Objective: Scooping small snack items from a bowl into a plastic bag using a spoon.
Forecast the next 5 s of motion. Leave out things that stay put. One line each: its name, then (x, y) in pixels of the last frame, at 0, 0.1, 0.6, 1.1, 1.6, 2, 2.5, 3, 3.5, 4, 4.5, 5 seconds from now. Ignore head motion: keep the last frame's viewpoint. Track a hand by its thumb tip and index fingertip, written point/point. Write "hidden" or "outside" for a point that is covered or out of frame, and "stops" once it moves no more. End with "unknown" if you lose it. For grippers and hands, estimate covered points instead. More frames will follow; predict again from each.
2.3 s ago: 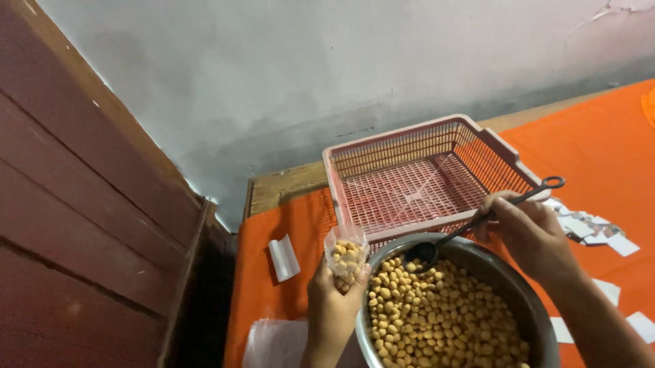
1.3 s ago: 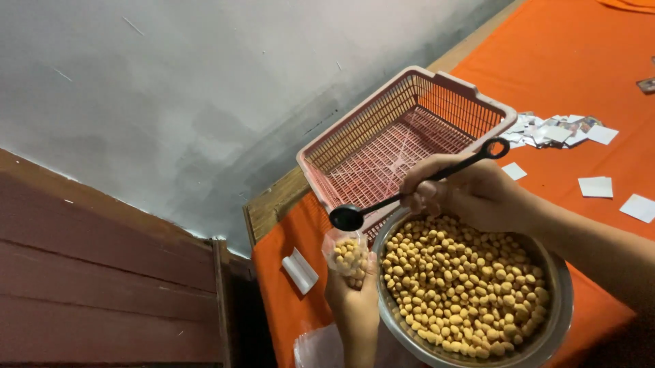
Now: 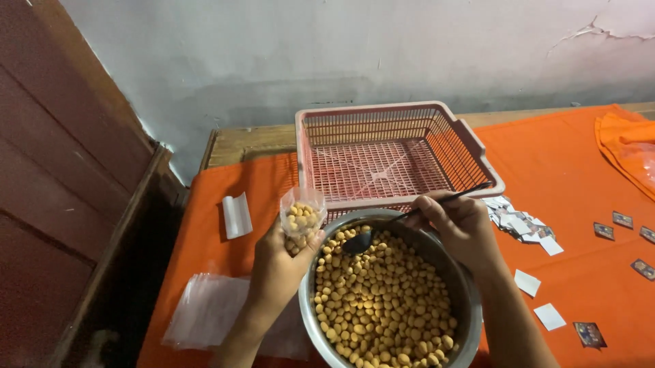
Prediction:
black long-handled spoon: (414, 214) (415, 211) (435, 196) (394, 182) (442, 195) (428, 200) (431, 196) (429, 183) (388, 197) (414, 212) (411, 205) (407, 209)
left hand: (323, 236)/(308, 220) (322, 235)/(309, 222) (319, 236)/(308, 223) (322, 236)/(308, 218) (323, 238)/(310, 221) (324, 235)/(303, 218) (324, 234)/(302, 216) (320, 237)/(304, 220) (321, 241)/(305, 216) (317, 239)/(295, 199) (318, 239)/(301, 210) (318, 238)/(302, 210)
right hand: (422, 202)/(411, 209) (424, 198)/(413, 208) (457, 180)/(441, 189) (402, 182)/(387, 177) (459, 177)/(444, 191) (437, 189)/(423, 198) (453, 182)/(434, 190) (451, 172)/(432, 177) (398, 206)/(376, 204) (420, 196)/(409, 210) (421, 190)/(410, 199) (416, 200)/(403, 207)

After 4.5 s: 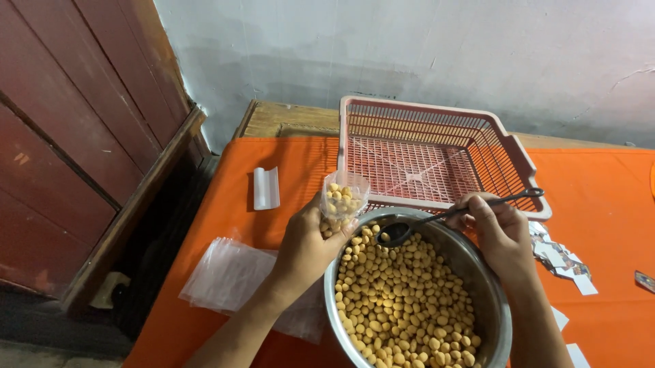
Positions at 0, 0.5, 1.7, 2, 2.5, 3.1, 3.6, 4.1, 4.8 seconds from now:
black long-handled spoon: (458, 212) (454, 215) (476, 203) (474, 217) (451, 214) (479, 203) (441, 225) (459, 208) (470, 206)
clear plastic bag of snacks: (342, 204) (342, 204) (324, 196) (323, 194) (336, 203) (339, 205) stops
left hand: (357, 226)/(344, 193) (356, 225)/(345, 194) (341, 214)/(339, 195) (350, 221)/(332, 194) (358, 220)/(339, 196) stops
right hand: (473, 198)/(458, 205) (466, 207)/(449, 212) (502, 201)/(483, 202) (491, 201)/(471, 214) (456, 204)/(440, 216) (512, 205)/(492, 198) (450, 241)/(431, 222) (471, 193)/(454, 209) (494, 192)/(476, 201)

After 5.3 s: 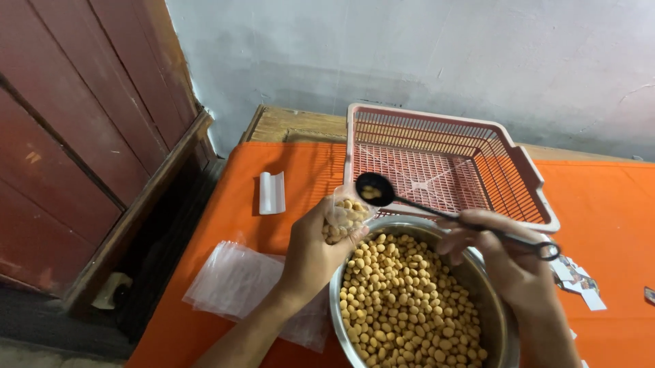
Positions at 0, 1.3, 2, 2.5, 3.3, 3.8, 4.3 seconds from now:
black long-handled spoon: (454, 218) (462, 217) (440, 224) (476, 215) (454, 225) (460, 229) (446, 216)
left hand: (368, 232)/(354, 215) (364, 231)/(346, 197) (365, 233)/(353, 208) (364, 233)/(346, 202) (363, 232)/(345, 199) (365, 233)/(347, 205) (365, 234)/(351, 211)
right hand: (476, 240)/(462, 215) (490, 204)/(468, 212) (468, 245)/(451, 219) (502, 202)/(481, 212) (471, 217)/(453, 221) (490, 217)/(466, 220) (473, 238)/(459, 214)

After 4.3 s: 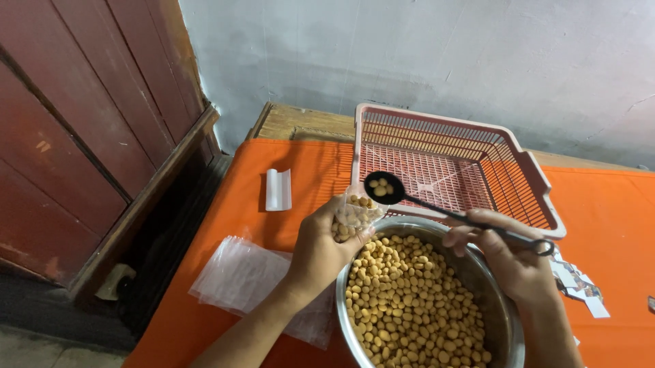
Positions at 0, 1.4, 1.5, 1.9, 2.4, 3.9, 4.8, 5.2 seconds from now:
black long-handled spoon: (456, 217) (474, 209) (478, 210) (459, 242) (458, 229) (469, 210) (470, 209) (471, 222)
clear plastic bag of snacks: (356, 215) (356, 216) (357, 216) (360, 215) (359, 215) (358, 216) (343, 202) (336, 199)
left hand: (374, 233)/(361, 209) (375, 235)/(359, 204) (374, 235)/(357, 200) (375, 234)/(353, 198) (375, 234)/(354, 200) (373, 235)/(361, 217) (370, 220)/(354, 200) (366, 221)/(344, 199)
right hand: (483, 239)/(470, 215) (512, 214)/(489, 207) (517, 210)/(493, 206) (477, 229)/(459, 235) (474, 223)/(456, 227) (503, 229)/(484, 206) (504, 226)/(486, 207) (510, 223)/(482, 214)

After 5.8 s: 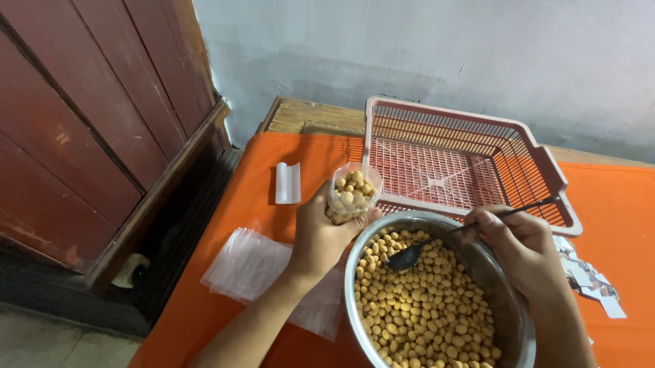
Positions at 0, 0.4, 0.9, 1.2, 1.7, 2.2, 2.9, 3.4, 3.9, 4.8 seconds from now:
black long-handled spoon: (471, 226) (465, 224) (466, 230) (456, 242) (454, 240) (477, 218) (481, 205) (479, 235) (474, 248) (534, 279)
clear plastic bag of snacks: (353, 194) (359, 199) (360, 201) (360, 201) (362, 202) (362, 203) (360, 203) (345, 196) (345, 195) (386, 219)
steel bowl of round snacks: (438, 298) (438, 298) (438, 298) (438, 298) (438, 298) (438, 298) (438, 298) (438, 298) (439, 301) (495, 309)
left hand: (381, 216)/(360, 185) (384, 220)/(361, 185) (383, 221)/(360, 188) (383, 223)/(362, 186) (383, 223)/(361, 187) (379, 221)/(363, 187) (383, 224)/(368, 206) (372, 209)/(355, 190) (370, 210)/(347, 174) (404, 238)/(376, 200)
right hand: (481, 216)/(464, 221) (477, 218)/(461, 221) (485, 225)/(467, 228) (474, 242)/(456, 232) (468, 243)/(451, 233) (514, 223)/(493, 210) (510, 224)/(497, 201) (484, 218)/(474, 226) (476, 226)/(469, 231) (531, 253)/(529, 259)

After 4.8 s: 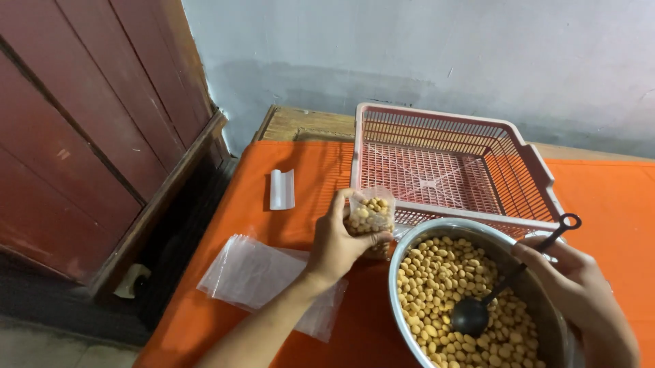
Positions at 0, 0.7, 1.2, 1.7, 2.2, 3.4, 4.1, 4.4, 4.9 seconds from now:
clear plastic bag of snacks: (372, 220) (372, 223) (371, 229) (371, 229) (371, 229) (379, 236) (379, 238) (373, 237) (369, 251)
left hand: (390, 238)/(362, 202) (376, 246)/(345, 178) (370, 233)/(340, 178) (339, 290)/(324, 283) (350, 302)/(329, 282) (392, 257)/(371, 203) (389, 256)/(394, 226) (397, 261)/(392, 225) (388, 266)/(377, 258)
right hand: (516, 249)/(514, 255) (519, 248)/(514, 252) (519, 247)/(515, 254) (522, 247)/(512, 242) (516, 245)/(517, 278) (530, 239)/(533, 278) (508, 238)/(516, 222) (398, 257)/(388, 211) (409, 237)/(401, 230)

